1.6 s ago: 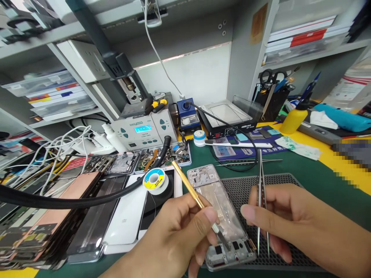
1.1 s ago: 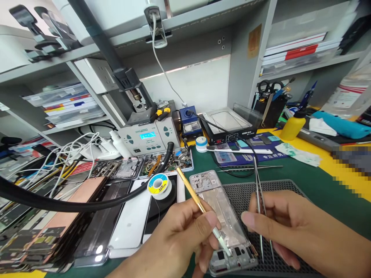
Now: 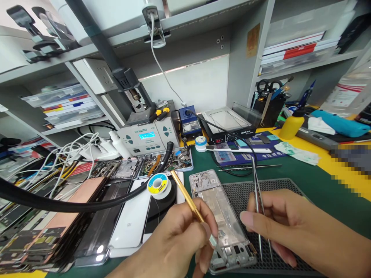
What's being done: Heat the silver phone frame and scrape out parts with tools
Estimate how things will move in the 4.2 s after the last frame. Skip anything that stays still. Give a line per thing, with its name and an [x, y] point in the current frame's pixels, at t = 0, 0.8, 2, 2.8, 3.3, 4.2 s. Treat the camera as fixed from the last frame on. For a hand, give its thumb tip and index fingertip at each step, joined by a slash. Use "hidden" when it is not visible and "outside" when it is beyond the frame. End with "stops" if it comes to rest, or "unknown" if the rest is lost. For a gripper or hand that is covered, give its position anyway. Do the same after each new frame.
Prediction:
gold-handled craft knife: [195, 211] [197, 212] [212, 229] [218, 232] [210, 226] hidden
left hand: [214, 229]/[215, 236] [215, 225]/[215, 233] [225, 254]/[228, 257] [233, 255]/[230, 260] [229, 246]/[228, 256] unknown
right hand: [232, 220]/[250, 235] [232, 222]/[250, 235] [244, 227]/[254, 239] [236, 215]/[250, 239] [238, 222]/[254, 242] [235, 211]/[250, 224]

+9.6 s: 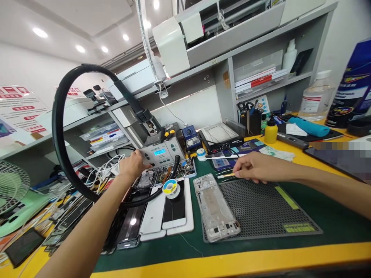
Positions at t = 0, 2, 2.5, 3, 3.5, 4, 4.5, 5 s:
gold-handled craft knife: [232, 175] [234, 172] [231, 174] [232, 172] [230, 171] [232, 166] [237, 171] [237, 174]
hot air gun with black hose: [137, 110] [102, 90] [133, 135] [157, 160] [158, 171] [163, 171] stops
left hand: [148, 163]/[141, 158] [111, 85]/[111, 92] [139, 136]/[150, 135] [165, 167]/[174, 164] [168, 178]/[175, 176] [174, 177]/[181, 178] stops
right hand: [232, 177]/[236, 177] [232, 174]/[241, 178] [234, 174]/[241, 177] [232, 173]/[240, 177] [231, 173]/[240, 176] [227, 164]/[237, 167] [224, 158]/[239, 167] [224, 163]/[236, 170]

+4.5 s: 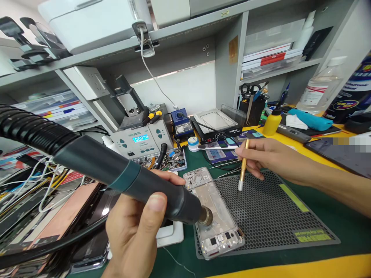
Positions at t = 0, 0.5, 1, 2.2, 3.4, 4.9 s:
left hand: [160, 183]/[172, 181] [163, 183]/[172, 182] [166, 185]/[174, 181] [170, 185]/[178, 183] stops
right hand: [229, 150]/[243, 161] [227, 156]/[239, 165] [227, 156]/[238, 166] stops

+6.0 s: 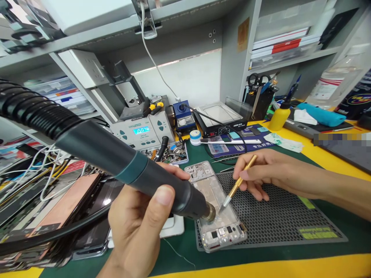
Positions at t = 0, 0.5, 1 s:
right hand: [235, 175]/[238, 182] [236, 176]/[237, 182] [241, 166]/[244, 173]

